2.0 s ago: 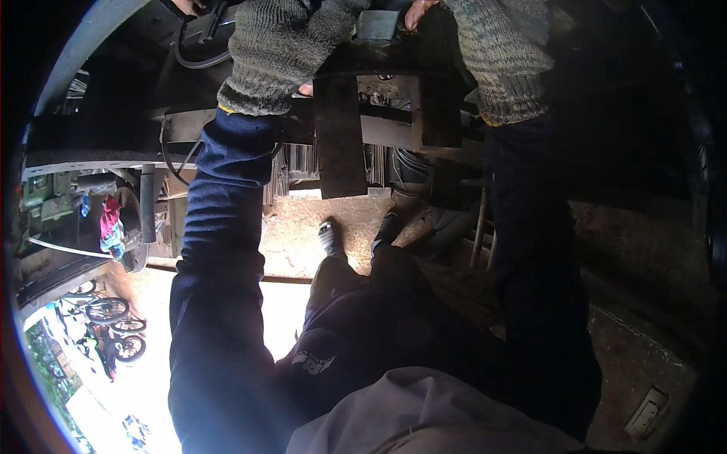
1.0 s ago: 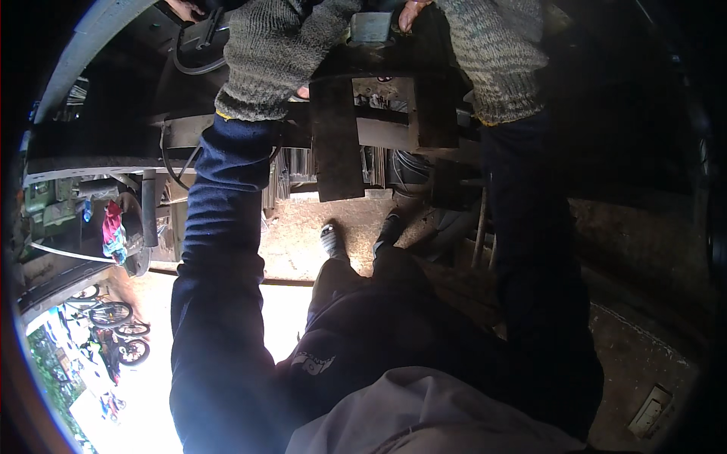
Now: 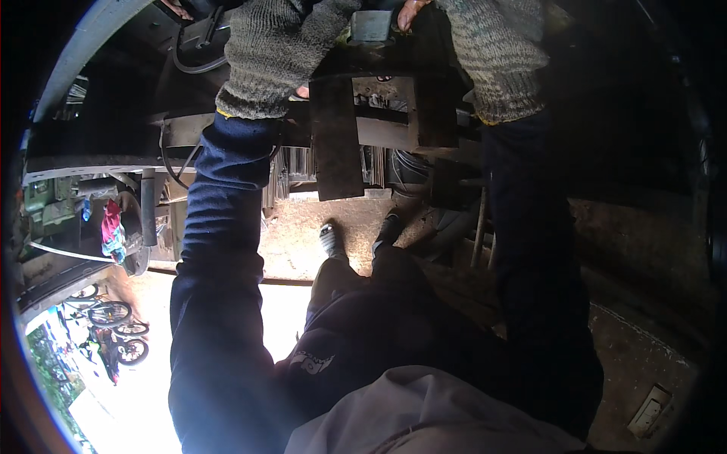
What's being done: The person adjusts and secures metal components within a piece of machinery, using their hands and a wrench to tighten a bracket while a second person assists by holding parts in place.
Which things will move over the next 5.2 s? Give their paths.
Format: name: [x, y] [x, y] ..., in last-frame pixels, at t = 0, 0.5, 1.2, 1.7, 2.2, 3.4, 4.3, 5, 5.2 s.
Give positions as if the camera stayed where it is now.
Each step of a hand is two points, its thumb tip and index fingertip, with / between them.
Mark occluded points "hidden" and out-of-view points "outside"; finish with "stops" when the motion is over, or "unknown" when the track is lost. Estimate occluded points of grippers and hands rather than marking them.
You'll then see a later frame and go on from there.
left hand: outside outside outside outside outside outside outside [351, 6]/outside [353, 13]/outside

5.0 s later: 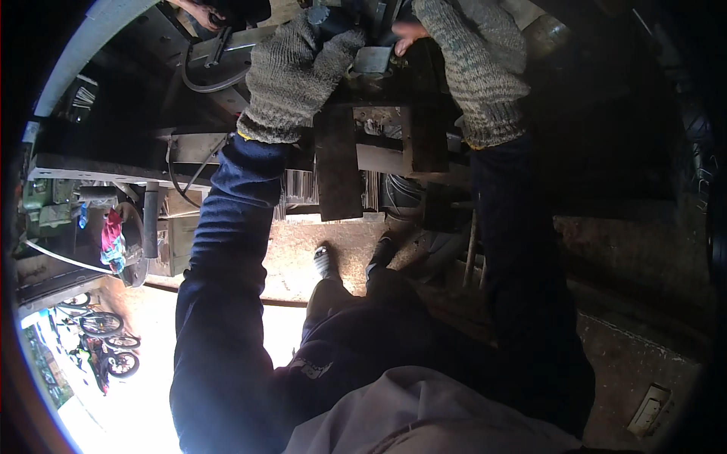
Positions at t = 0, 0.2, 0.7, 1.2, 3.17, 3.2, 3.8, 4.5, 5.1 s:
dark bent steel rod: [346, 22] [346, 24] [348, 25] [347, 25] [384, 33] stops
left hand: [354, 39]/[348, 23] [354, 46]/[339, 25] [352, 45]/[342, 22] [353, 42]/[338, 22] [358, 44]/[347, 22] [360, 43]/[349, 21] [349, 48]/[344, 23] [341, 40]/[337, 21] [331, 41]/[329, 21]
right hand: outside [426, 0]/outside [427, 3]/[420, 1] [429, 5]/[420, 5] outside/[411, 2] outside/[412, 4] [424, 7]/outside [435, 1]/outside [439, 7]/[427, 8]

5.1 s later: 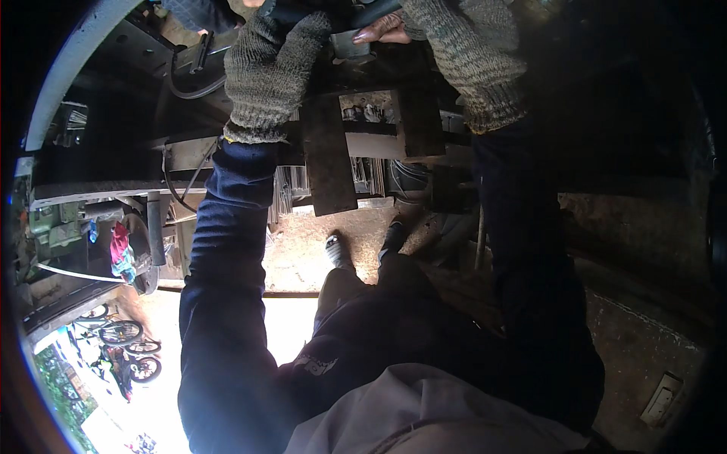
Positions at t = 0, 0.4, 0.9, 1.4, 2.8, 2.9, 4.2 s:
dark bent steel rod: [358, 18] [351, 19] [340, 20] [354, 22] stops
left hand: [307, 31]/[302, 11] [309, 30]/[306, 13] [308, 29]/[302, 9] [304, 33]/[295, 16] [298, 50]/[289, 26] [303, 47]/[289, 25] [297, 42]/[283, 22]
right hand: outside outside outside outside [426, 18]/outside stops

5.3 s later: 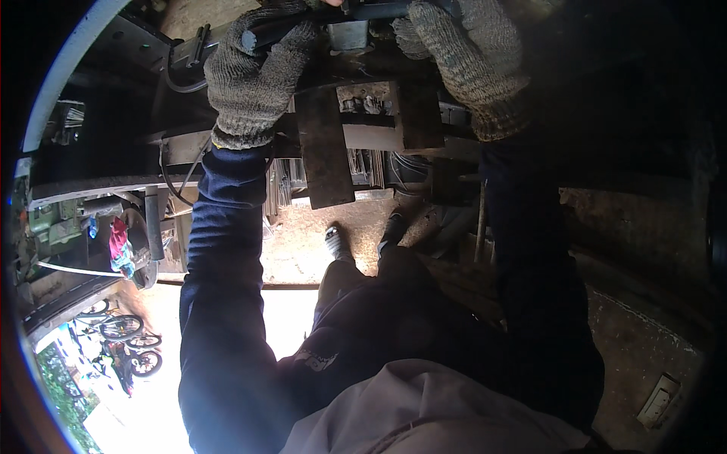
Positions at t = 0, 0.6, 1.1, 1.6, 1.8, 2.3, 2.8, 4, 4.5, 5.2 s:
right hand: [419, 11]/outside [416, 13]/outside [419, 7]/outside [413, 13]/outside [410, 13]/outside [414, 15]/outside [403, 15]/outside stops

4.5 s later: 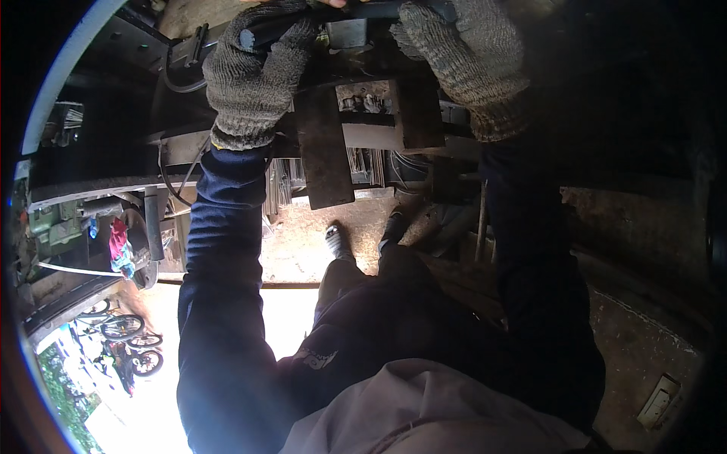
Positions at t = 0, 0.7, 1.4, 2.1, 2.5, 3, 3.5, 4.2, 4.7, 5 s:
left hand: [297, 36]/[288, 13] [300, 32]/[286, 11] [299, 31]/[288, 12] [298, 32]/[287, 13] [293, 35]/[277, 12] [289, 36]/[271, 14] [298, 35]/[286, 15] [295, 38]/[281, 14] [309, 35]/[292, 11] [312, 33]/[293, 10]

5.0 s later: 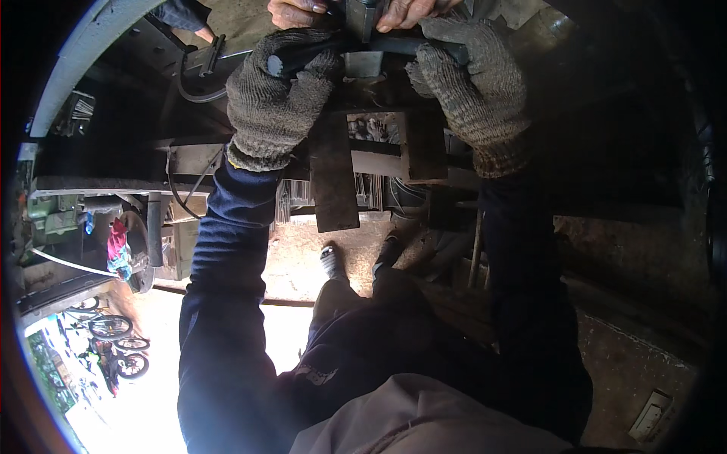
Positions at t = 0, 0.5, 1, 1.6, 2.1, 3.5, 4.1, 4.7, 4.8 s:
dark bent steel rod: [366, 44] [364, 45] [363, 45] [361, 45] [356, 48] [280, 59] stops
left hand: [328, 62]/[310, 37] [330, 61]/[315, 37] [334, 61]/[319, 37] [317, 62]/[310, 41] [315, 61]/[309, 36] [315, 52]/[311, 36] [314, 55]/[304, 32] [324, 53]/[318, 37] [319, 53]/[314, 39]

